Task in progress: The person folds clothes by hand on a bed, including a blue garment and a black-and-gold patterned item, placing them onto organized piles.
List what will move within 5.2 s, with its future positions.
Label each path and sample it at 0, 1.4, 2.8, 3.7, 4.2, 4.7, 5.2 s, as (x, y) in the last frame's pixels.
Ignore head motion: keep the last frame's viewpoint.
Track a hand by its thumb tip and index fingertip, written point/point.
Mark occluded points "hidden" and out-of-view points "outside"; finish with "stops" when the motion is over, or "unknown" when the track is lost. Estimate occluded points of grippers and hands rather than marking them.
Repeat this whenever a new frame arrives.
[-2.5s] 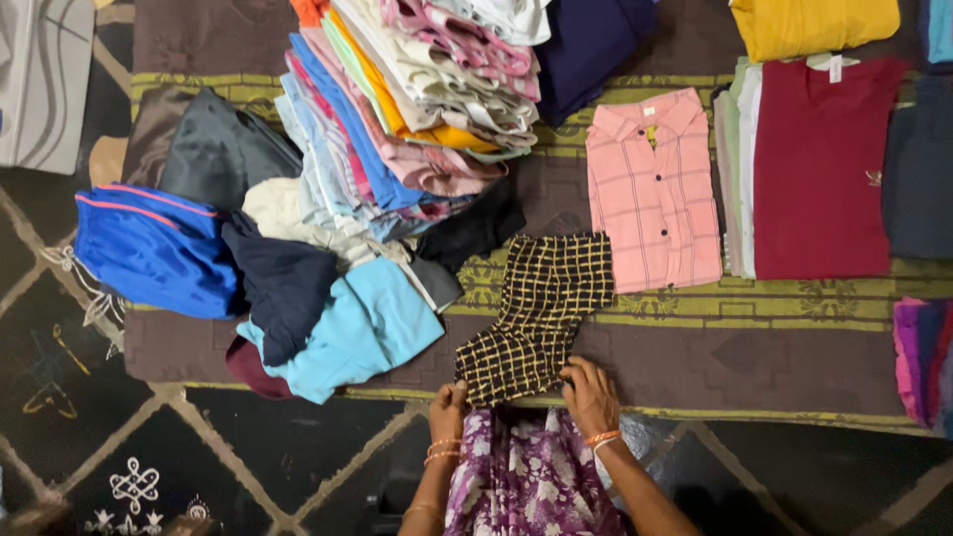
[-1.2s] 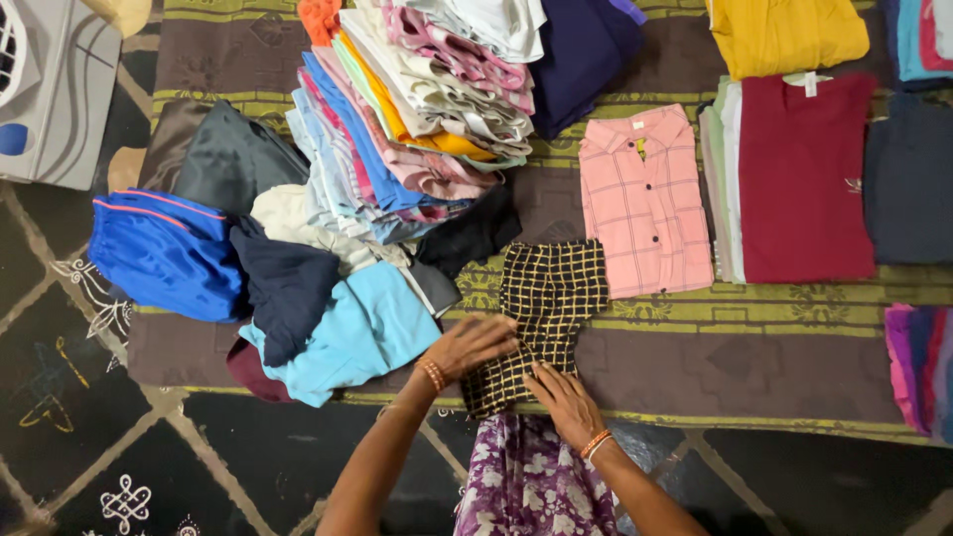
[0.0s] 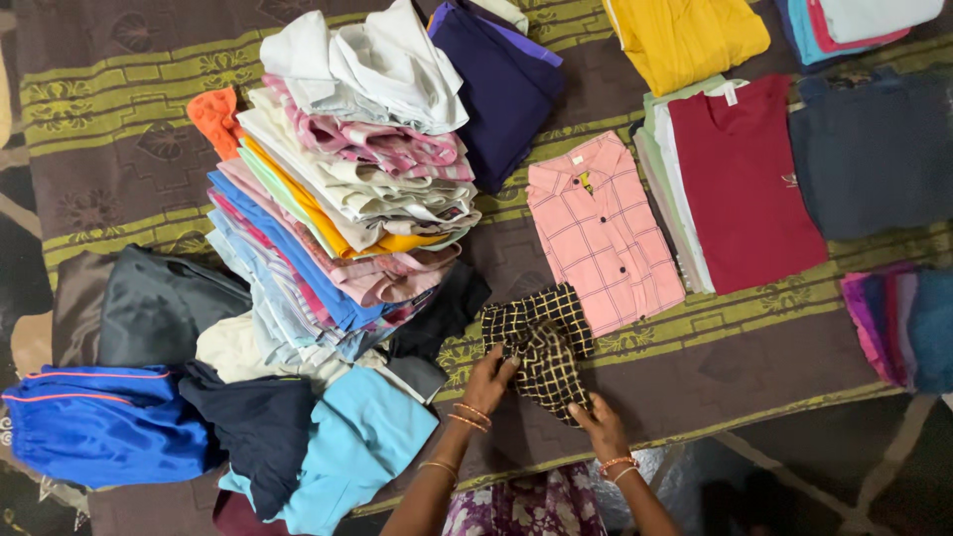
black-and-gold checked blouse: (542, 348) (538, 355) (538, 359) (536, 351) (530, 338) (523, 346) (521, 338)
left hand: (517, 361)/(514, 352) (560, 328)/(518, 328) (575, 338)/(569, 293) (545, 318)/(545, 276) (534, 436)/(551, 389) (505, 400)/(514, 367) (511, 385)/(501, 361)
right hand: (570, 403)/(592, 388) (558, 421)/(578, 404) (560, 430)/(567, 434) (535, 449)/(545, 400) (562, 428)/(552, 395) (572, 422)/(543, 401) (541, 323)/(533, 320)

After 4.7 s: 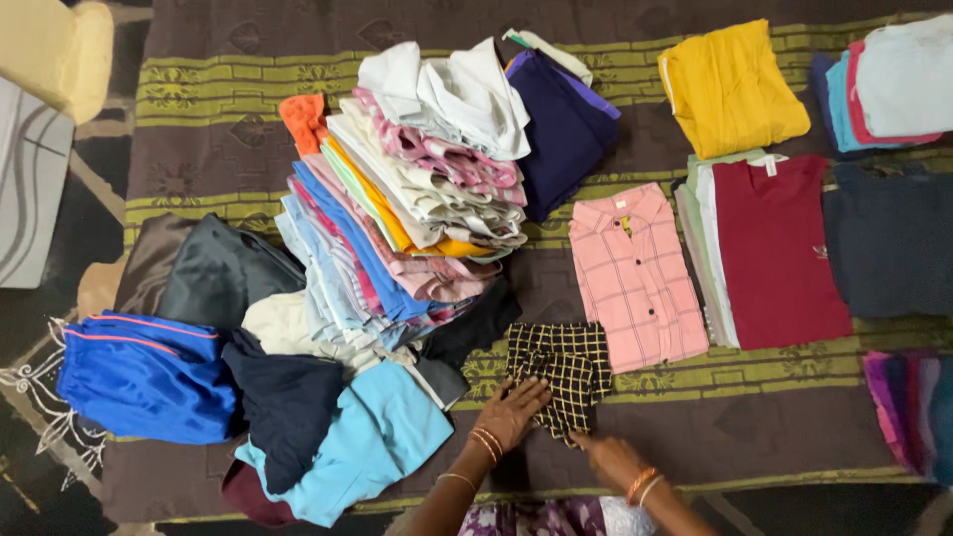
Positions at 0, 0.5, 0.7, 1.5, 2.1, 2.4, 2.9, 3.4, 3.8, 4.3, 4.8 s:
black-and-gold checked blouse: (560, 372) (562, 362) (560, 362) (561, 355) (565, 351) (565, 359) (566, 359) (560, 361) (571, 347) (615, 405) outside
left hand: (535, 421)/(550, 390) (546, 404)/(539, 380) (553, 393)/(537, 378) (557, 353)/(539, 352) (555, 349)/(542, 342) (599, 367)/(590, 333) (565, 367)/(562, 331) (548, 387)/(534, 347) (530, 450)/(520, 408) (598, 452)/(588, 400) (660, 382)/(654, 370)
right hand: (598, 458)/(571, 432) (583, 351)/(575, 348) (563, 340)/(558, 328) (576, 377)/(577, 342) (566, 380)/(563, 336) (563, 379)/(566, 346) (562, 393)/(572, 349) (571, 404)/(579, 353) (572, 373)/(553, 341) (647, 409)/(645, 400) outside

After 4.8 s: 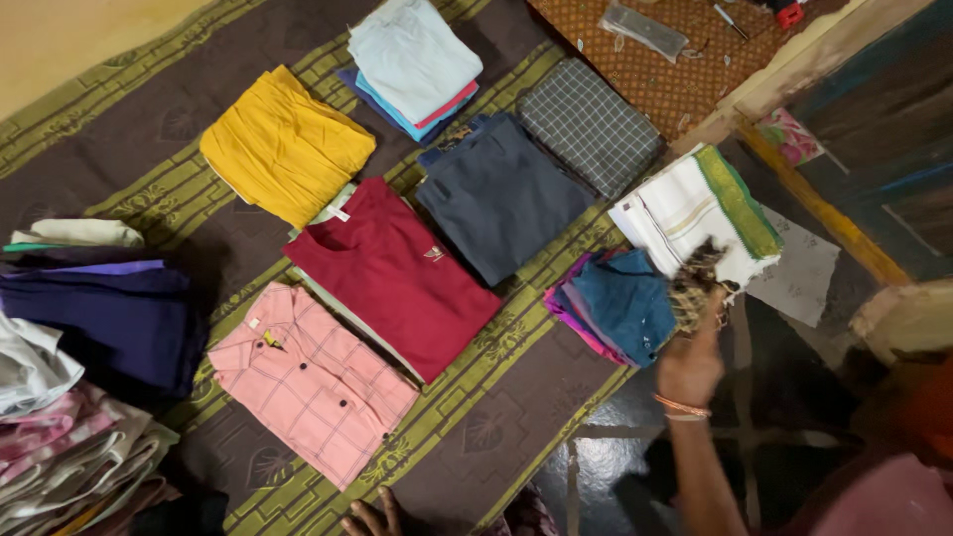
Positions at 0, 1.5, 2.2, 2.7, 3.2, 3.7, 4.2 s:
black-and-gold checked blouse: (697, 286) (620, 325) stops
plain black blouse: (182, 514) (182, 514) outside outside outside outside outside
left hand: (386, 485)/(377, 476) (414, 535)/(380, 495) outside outside outside outside outside
right hand: (678, 344)/(711, 300) (527, 339)/(581, 305) outside/(394, 496) outside/(400, 516) outside outside outside

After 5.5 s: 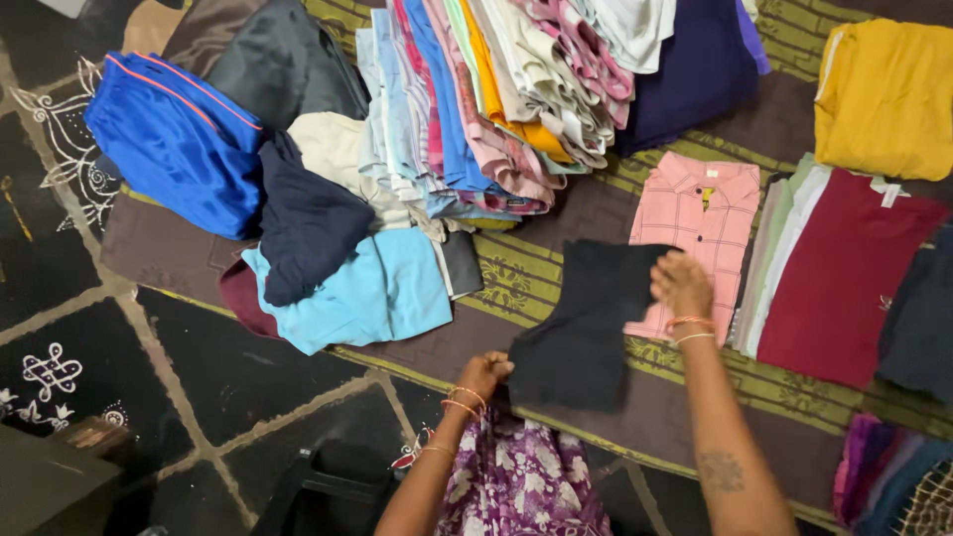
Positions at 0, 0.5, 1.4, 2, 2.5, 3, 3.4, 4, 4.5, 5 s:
plain black blouse: (585, 325) (587, 317) (581, 326) (580, 328) (586, 346) (580, 392) (571, 411) (612, 346) (583, 329) (579, 327)
left hand: (511, 365)/(509, 366) (519, 369)/(516, 367) (513, 397)/(505, 406) (508, 331)/(510, 320) (574, 264)/(566, 245) (501, 307)/(500, 302) (442, 492)/(449, 464) (450, 387)/(450, 371) (516, 456)/(513, 444) (532, 364)/(509, 348)
right hand: (673, 257)/(671, 255) (599, 349)/(620, 340) (581, 268)/(575, 252) (593, 412)/(595, 398) (612, 484)/(606, 468) (707, 507)/(690, 475) (738, 508)/(725, 484) (849, 412)/(830, 381) (656, 444)/(653, 433) (608, 378)/(605, 366)

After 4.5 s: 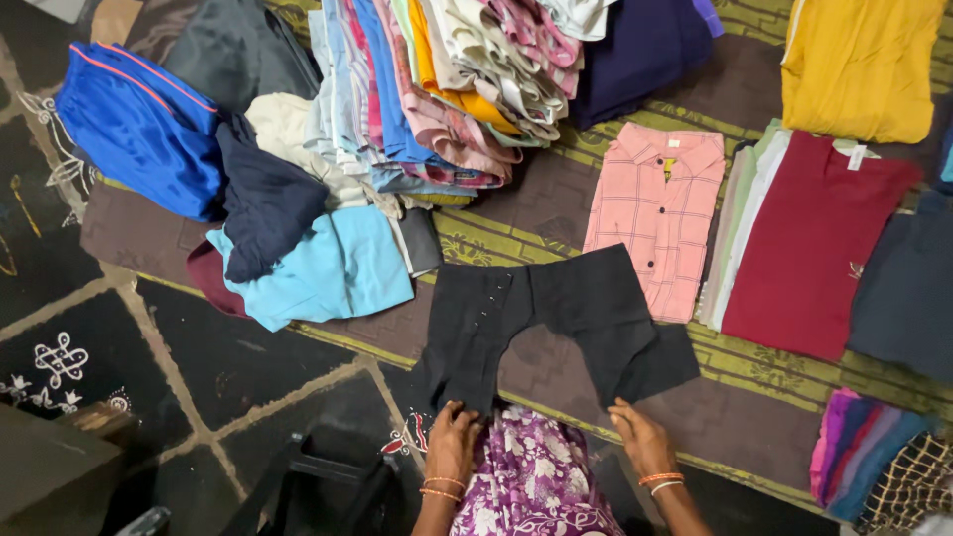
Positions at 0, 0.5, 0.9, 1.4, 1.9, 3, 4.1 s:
left hand: (472, 428)/(471, 416) (489, 337)/(468, 322) (520, 340)/(509, 330) (523, 350)/(523, 326) (513, 322)/(517, 279) (565, 306)/(546, 303) (557, 293)/(560, 291)
right hand: (616, 417)/(614, 406) (564, 349)/(561, 338) (548, 331)/(555, 313) (556, 322)/(558, 318) (559, 332)/(559, 320) (609, 340)/(622, 306) (608, 341)/(614, 273)

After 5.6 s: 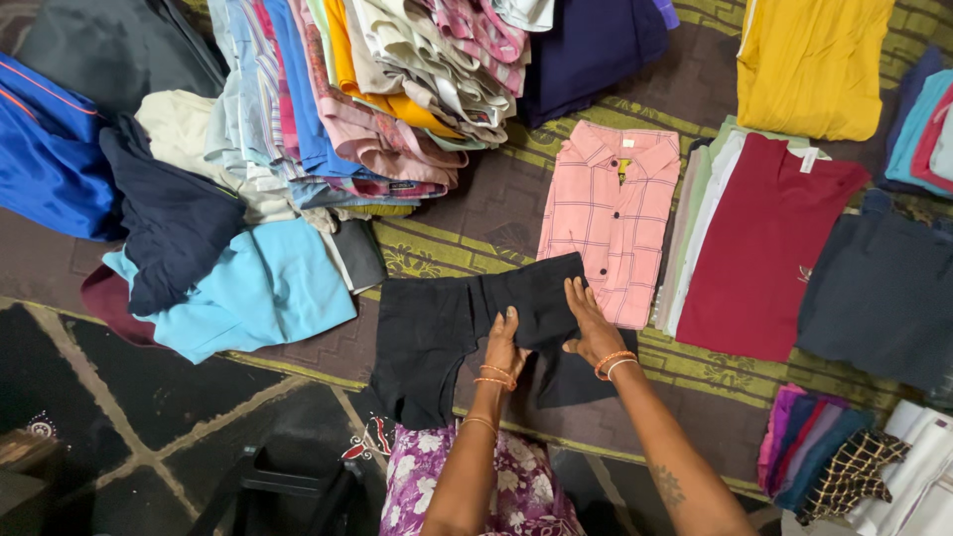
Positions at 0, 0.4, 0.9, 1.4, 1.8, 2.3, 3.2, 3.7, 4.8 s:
plain black blouse: (496, 316) (494, 316) (496, 314) (495, 315) (490, 317) (492, 320) (488, 320) (505, 445) (498, 365)
left hand: (508, 309)/(513, 305) (499, 306)/(502, 311) (496, 321)/(495, 306) (492, 333)/(503, 288) (396, 366)/(392, 353) (461, 422)/(407, 411) (388, 432)/(384, 425) (311, 479)/(321, 461) (391, 396)/(388, 395)
right hand: (566, 352)/(568, 279) (566, 350)/(568, 279) (566, 350)/(568, 277) (567, 351)/(567, 280) (569, 349)/(568, 281) (541, 414)/(549, 389) (615, 394)/(620, 384) (653, 420)/(653, 401) (580, 381)/(592, 378)

